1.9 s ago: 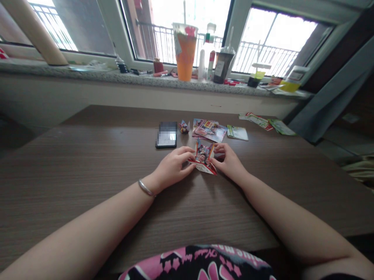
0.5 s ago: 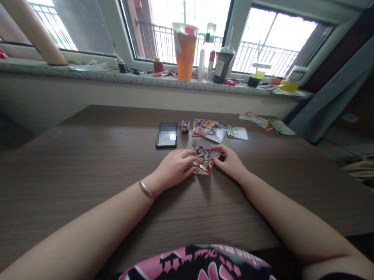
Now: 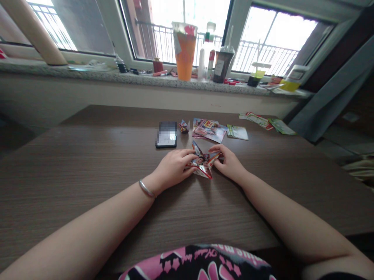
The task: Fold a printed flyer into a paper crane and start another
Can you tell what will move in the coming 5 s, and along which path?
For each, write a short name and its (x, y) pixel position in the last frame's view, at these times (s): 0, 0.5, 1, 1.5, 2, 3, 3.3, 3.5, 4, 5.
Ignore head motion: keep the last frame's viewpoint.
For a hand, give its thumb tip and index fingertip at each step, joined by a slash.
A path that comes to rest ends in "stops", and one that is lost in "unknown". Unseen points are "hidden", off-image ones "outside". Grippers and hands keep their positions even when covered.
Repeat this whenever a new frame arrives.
creased red and white printed flyer: (203, 161) (203, 160) (202, 161) (202, 160) (203, 160) (204, 148) (205, 146) (204, 146) (202, 147) (202, 152)
left hand: (196, 168)/(199, 159) (195, 169)/(197, 156) (194, 169)/(197, 152) (194, 170)/(198, 160) (195, 170)/(199, 162) (192, 154)/(188, 144) (194, 156)/(193, 153) (194, 154)/(193, 154) (193, 153)/(190, 153) (197, 156)/(196, 156)
right hand: (215, 161)/(210, 152) (214, 158)/(212, 149) (214, 161)/(210, 154) (212, 162)/(207, 157) (212, 160)/(206, 158) (214, 150)/(215, 148) (213, 152)/(211, 151) (212, 153)/(210, 155) (212, 155)/(215, 154) (210, 156)/(214, 151)

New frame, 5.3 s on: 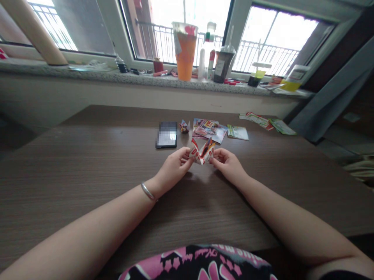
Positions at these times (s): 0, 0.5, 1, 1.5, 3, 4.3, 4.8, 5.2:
creased red and white printed flyer: (202, 153) (202, 151) (200, 153) (200, 153) (201, 156) (201, 164) (201, 165) (203, 168)
left hand: (197, 158)/(197, 157) (200, 158)/(198, 155) (201, 161)/(199, 161) (200, 164)/(200, 165) (204, 164)/(202, 165) (201, 162)/(199, 161) (200, 165)/(200, 165) (202, 166)/(204, 167)
right hand: (207, 159)/(209, 158) (208, 157)/(209, 157) (205, 160)/(209, 160) (204, 162)/(208, 159) (204, 159)/(208, 160) (205, 164)/(207, 164) (205, 166)/(206, 166) (206, 171)/(207, 169)

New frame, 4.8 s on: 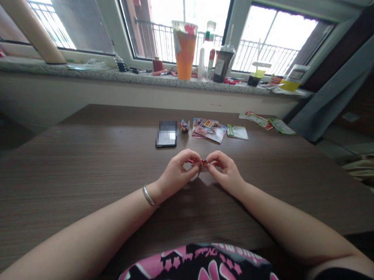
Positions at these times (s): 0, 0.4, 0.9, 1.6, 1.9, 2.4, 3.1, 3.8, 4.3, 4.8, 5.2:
left hand: (201, 165)/(200, 165) (202, 166)/(204, 166) (200, 167)/(203, 168) (201, 166)/(204, 168) (202, 168)/(202, 166) (201, 163)/(201, 158) (202, 163)/(204, 157) (197, 169)/(203, 169) (198, 174)/(207, 169) (197, 178)/(206, 172) (194, 177)/(204, 169)
right hand: (206, 165)/(207, 165) (206, 170)/(207, 169) (206, 170)/(206, 169) (206, 170)/(206, 170) (205, 169)/(205, 167) (200, 164)/(202, 163) (202, 162)/(206, 157) (205, 161)/(208, 155) (210, 159)/(207, 157) (207, 161)/(204, 161) (204, 165)/(200, 157)

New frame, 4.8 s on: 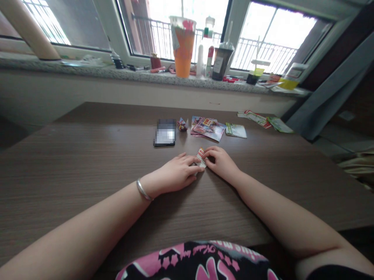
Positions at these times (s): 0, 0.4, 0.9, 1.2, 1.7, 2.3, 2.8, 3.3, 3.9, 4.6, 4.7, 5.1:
left hand: (195, 176)/(205, 170) (192, 175)/(203, 167) (193, 173)/(200, 165) (194, 172)/(197, 159) (194, 174)/(200, 162) (193, 174)/(200, 164) (190, 174)/(201, 165) (187, 173)/(201, 165) (188, 172)/(200, 167) (190, 170)/(197, 163) (191, 171)/(197, 169) (193, 170)/(198, 168)
right hand: (206, 159)/(202, 159) (202, 164)/(199, 155) (200, 167)/(198, 154) (202, 167)/(199, 166) (205, 164)/(200, 164) (204, 166)/(197, 164) (204, 164)/(196, 157) (203, 162)/(197, 151) (201, 158)/(198, 147) (206, 151)/(200, 146) (206, 152)/(201, 148) (204, 154)/(201, 155)

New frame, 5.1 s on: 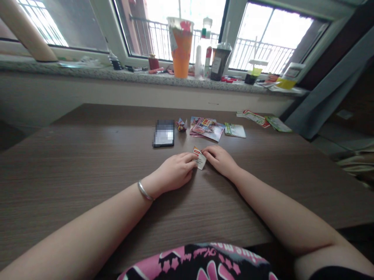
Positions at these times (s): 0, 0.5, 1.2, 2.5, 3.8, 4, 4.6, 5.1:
creased red and white printed flyer: (199, 159) (199, 161) (196, 163) (196, 163) (195, 164) stops
left hand: (192, 170)/(198, 168) (193, 172)/(202, 164) (191, 165)/(186, 164) (186, 162)/(188, 160) (183, 163)/(182, 164) (182, 162)/(180, 165) (182, 162)/(182, 164) (189, 168)/(190, 168)
right hand: (203, 154)/(200, 155) (201, 161)/(199, 157) (198, 170)/(197, 164) (202, 164)/(200, 159) (206, 165)/(206, 166) (208, 165)/(208, 166) (208, 165)/(208, 166) (204, 166)/(204, 167)

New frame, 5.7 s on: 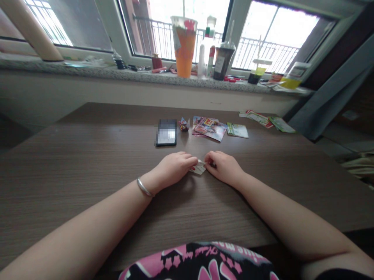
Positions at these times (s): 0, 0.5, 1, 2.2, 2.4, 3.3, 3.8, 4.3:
left hand: (192, 165)/(193, 168) (194, 173)/(196, 165) (196, 167)/(194, 167) (191, 172)/(195, 173) (195, 175)/(201, 174) (191, 170)/(196, 164) (194, 174)/(200, 165) (194, 175)/(202, 163)
right hand: (207, 165)/(206, 163) (206, 170)/(202, 166) (204, 166)/(204, 167) (208, 169)/(204, 170) (209, 172)/(203, 172) (208, 164)/(207, 167) (205, 169)/(204, 169) (205, 168)/(201, 163)

